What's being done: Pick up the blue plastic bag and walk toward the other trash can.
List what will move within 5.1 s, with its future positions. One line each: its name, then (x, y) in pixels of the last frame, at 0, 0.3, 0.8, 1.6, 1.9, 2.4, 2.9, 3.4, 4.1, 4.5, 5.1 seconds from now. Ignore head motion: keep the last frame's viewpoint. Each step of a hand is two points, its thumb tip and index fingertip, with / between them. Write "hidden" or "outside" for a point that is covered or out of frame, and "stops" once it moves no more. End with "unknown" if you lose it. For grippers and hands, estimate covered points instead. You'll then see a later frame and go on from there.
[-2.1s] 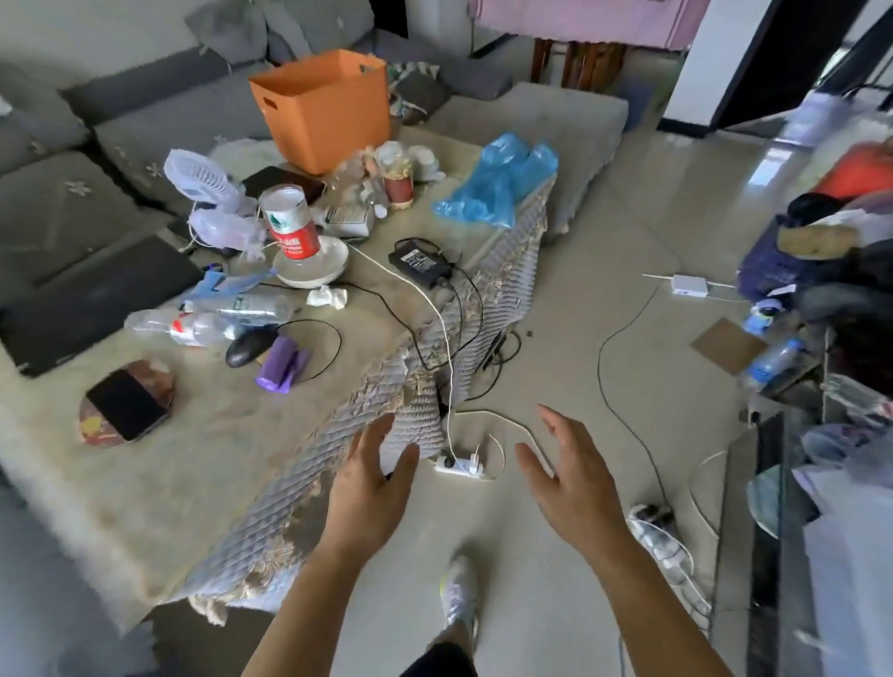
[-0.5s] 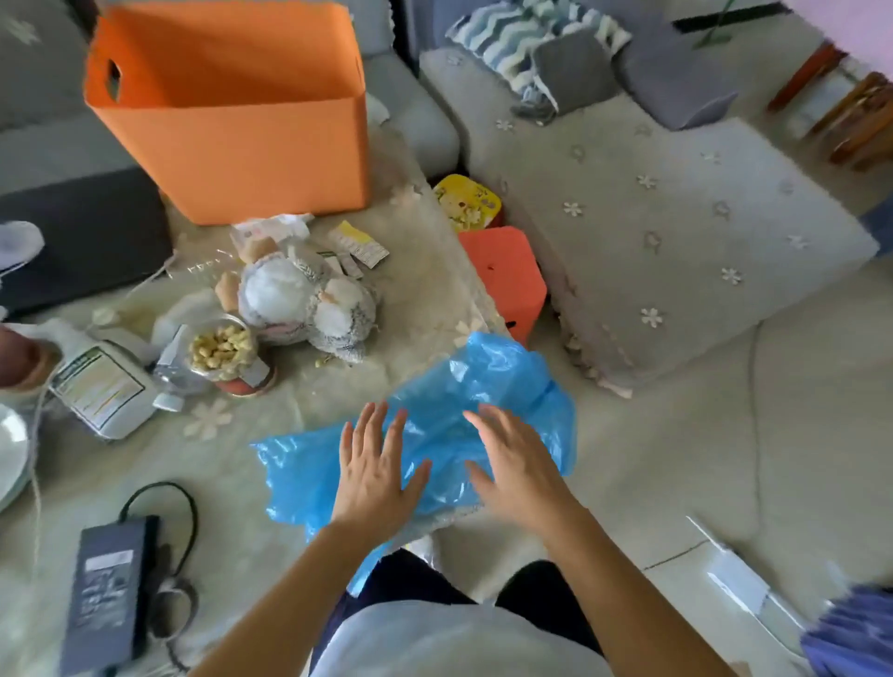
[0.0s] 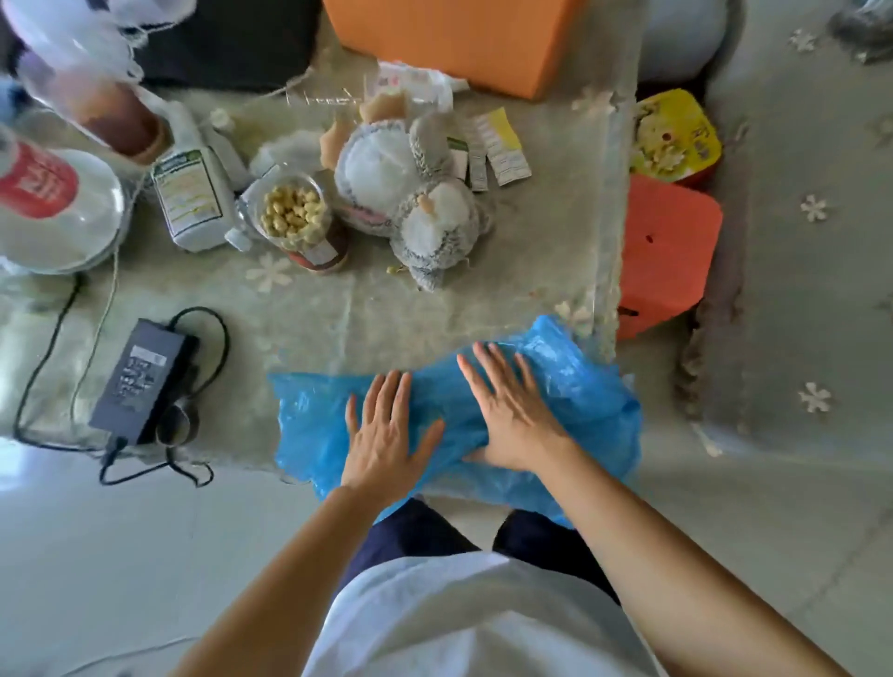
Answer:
blue plastic bag: (449, 412) (471, 424) (563, 386) outside outside outside outside outside outside outside outside
left hand: (439, 423)/(404, 374) (455, 424)/(428, 400) (548, 377)/(522, 330) outside outside outside outside outside outside outside outside
right hand: (462, 453)/(466, 354) (495, 442)/(497, 399) (617, 375)/(620, 370) outside outside outside outside outside outside outside outside

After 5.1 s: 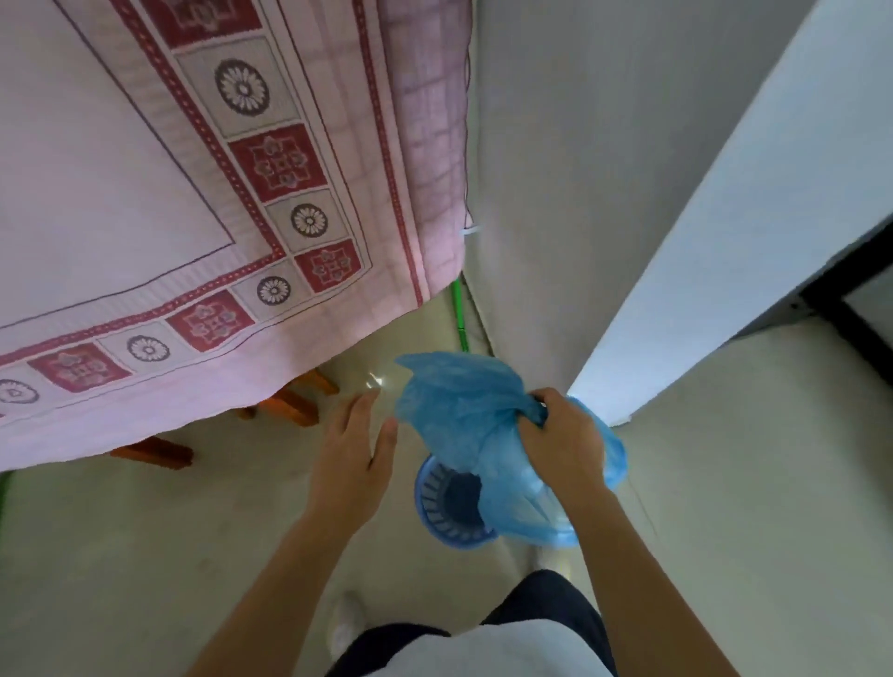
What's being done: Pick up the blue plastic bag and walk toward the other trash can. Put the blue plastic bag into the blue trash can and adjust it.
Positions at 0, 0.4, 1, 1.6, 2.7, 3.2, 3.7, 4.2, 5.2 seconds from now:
blue plastic bag: (495, 430) (426, 527) (470, 527) (473, 514) (476, 510) (467, 499) (479, 489) (469, 485) (461, 488)
left hand: (391, 419)/(375, 392) (331, 488)/(337, 461) (421, 515)/(419, 497) (454, 479)/(453, 476) (462, 493)/(458, 491) (458, 466)/(454, 466) (465, 477)/(461, 471) (460, 473)/(442, 465) (443, 444)/(441, 448)
right hand: (526, 410)/(526, 400) (464, 536)/(468, 525) (488, 546)/(489, 547) (480, 485)/(486, 488) (472, 483)/(476, 478) (469, 486)/(478, 479) (508, 477)/(502, 471) (501, 468)/(517, 455) (430, 532)/(442, 519)

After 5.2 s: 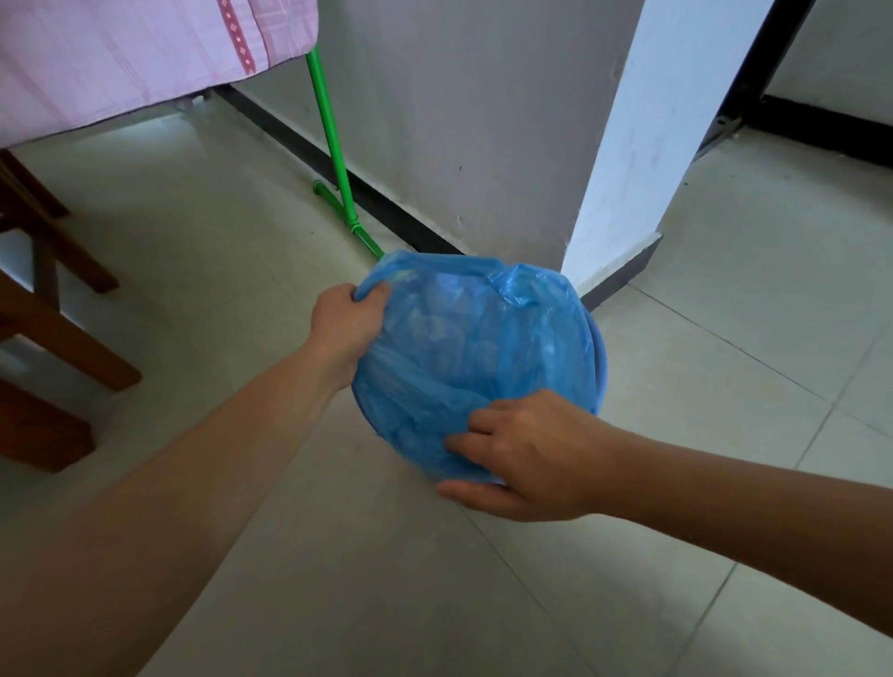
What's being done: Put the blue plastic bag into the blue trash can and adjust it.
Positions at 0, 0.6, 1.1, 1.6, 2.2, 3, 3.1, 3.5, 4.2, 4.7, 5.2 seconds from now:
blue plastic bag: (474, 349) (483, 358) (502, 361) (483, 354) (477, 388) (479, 384) (477, 394) (484, 405) (488, 376) (480, 355) (493, 363)
blue mesh trash can: (477, 384) (477, 384) (477, 384) (487, 411) (492, 433) (493, 451) (493, 455) (490, 451) (481, 406) (473, 397) (470, 390)
left hand: (389, 280)/(385, 306) (370, 273)/(361, 302) (479, 282)/(453, 292) (439, 271)/(418, 288) (455, 250)/(439, 263) (460, 284)/(425, 315) (466, 303)/(425, 328) (455, 316)/(414, 331) (490, 281)/(461, 290) (533, 430)/(525, 427) (550, 453)/(524, 463)
right hand: (445, 481)/(457, 451) (572, 274)/(578, 279) (575, 250)/(574, 261) (554, 263)/(558, 275) (522, 261)/(527, 277) (527, 288)/(511, 296) (526, 292)/(525, 314) (512, 334)/(541, 340) (581, 293)/(575, 336) (601, 342)/(589, 369) (622, 379)/(598, 400)

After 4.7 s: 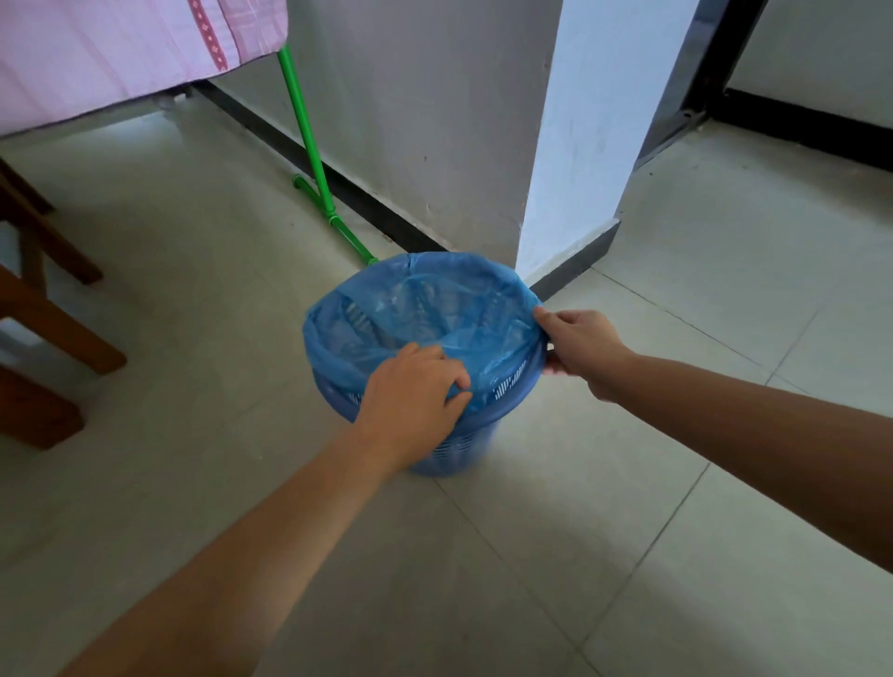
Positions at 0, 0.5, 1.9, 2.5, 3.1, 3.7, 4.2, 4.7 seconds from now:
blue mesh trash can: (433, 366) (427, 358) (424, 345) (421, 346) (426, 346) (429, 343) stops
left hand: (473, 383)/(468, 383) (482, 398)/(462, 409) (393, 409)/(394, 403) (347, 369)/(332, 368) (362, 386)/(362, 390) (381, 367)/(373, 373) (391, 342)/(395, 335) (350, 372)/(337, 362)
right hand: (539, 308)/(529, 333) (557, 341)/(538, 361) (519, 364)/(497, 375) (532, 344)/(531, 360) (458, 401)/(459, 384) (454, 397)/(452, 386) (456, 391)/(461, 376) (442, 390)/(442, 374)

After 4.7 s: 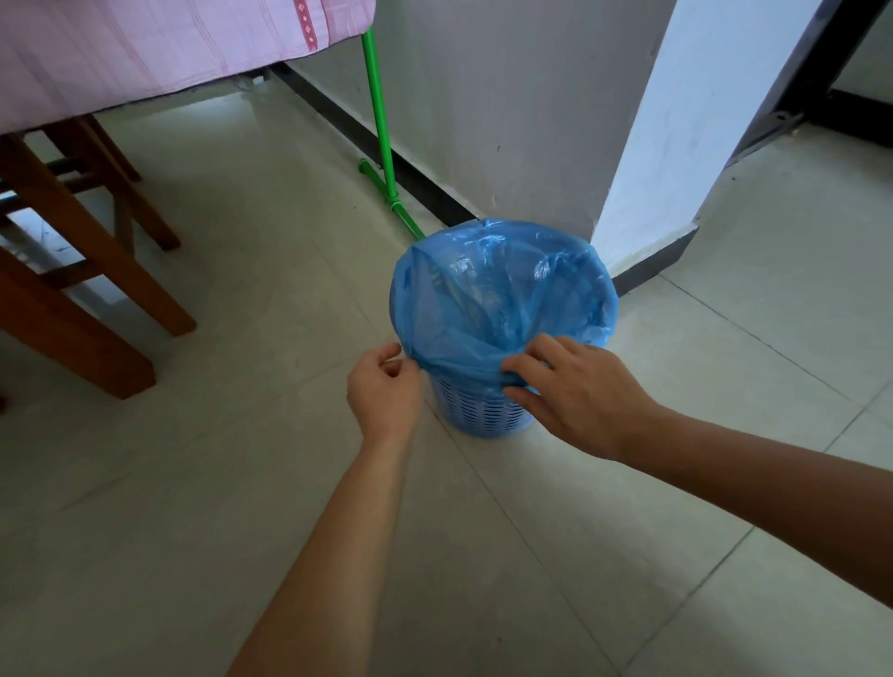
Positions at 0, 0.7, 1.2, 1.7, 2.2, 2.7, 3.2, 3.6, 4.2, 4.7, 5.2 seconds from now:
blue plastic bag: (502, 303) (525, 297) (524, 300) (525, 302) (531, 311) (522, 317) (526, 326) (518, 325) (488, 330) (484, 319) (480, 294)
blue mesh trash can: (498, 332) (518, 328) (519, 330) (520, 330) (526, 337) (520, 340) (523, 346) (516, 346) (486, 344) (482, 338) (479, 315)
left hand: (413, 357)/(400, 345) (428, 355)/(438, 358) (432, 368)/(439, 377) (422, 333)/(432, 334) (421, 305)/(440, 317) (388, 337)/(419, 345) (530, 411)/(522, 400) (468, 414)/(469, 410) (394, 344)/(395, 335) (561, 401)/(549, 382) (545, 391)/(533, 327)
right hand: (508, 386)/(507, 369) (528, 399)/(500, 362) (523, 397)/(497, 362) (520, 393)/(510, 356) (547, 389)/(549, 339) (650, 323)/(628, 330) (627, 384)/(601, 364) (613, 390)/(602, 376) (600, 355)/(593, 353) (587, 369)/(580, 368) (570, 356)/(563, 359)

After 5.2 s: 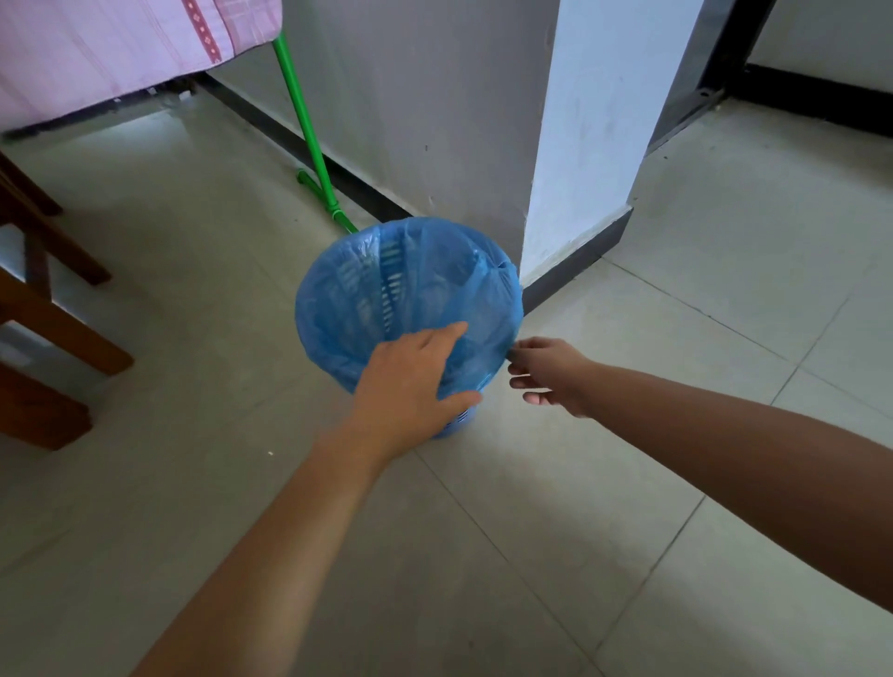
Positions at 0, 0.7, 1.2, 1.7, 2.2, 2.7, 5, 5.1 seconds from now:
blue plastic bag: (409, 300) (409, 310) (407, 320) (409, 323) (407, 321) (411, 324) (424, 352) (418, 356)
blue mesh trash can: (410, 321) (410, 328) (408, 334) (409, 337) (408, 336) (412, 334) (415, 346) (415, 346)
left hand: (479, 392)/(463, 328) (467, 416)/(459, 353) (435, 396)/(463, 387) (472, 395)/(478, 372) (456, 396)/(457, 398) (468, 398)/(471, 395) (379, 401)/(371, 409) (390, 414)/(374, 421)
right hand: (509, 352)/(504, 355) (522, 346)/(506, 350) (511, 359)/(500, 369) (518, 340)/(500, 338) (561, 274)/(550, 265) (492, 260)/(501, 228) (452, 394)/(457, 389) (468, 406)/(468, 389)

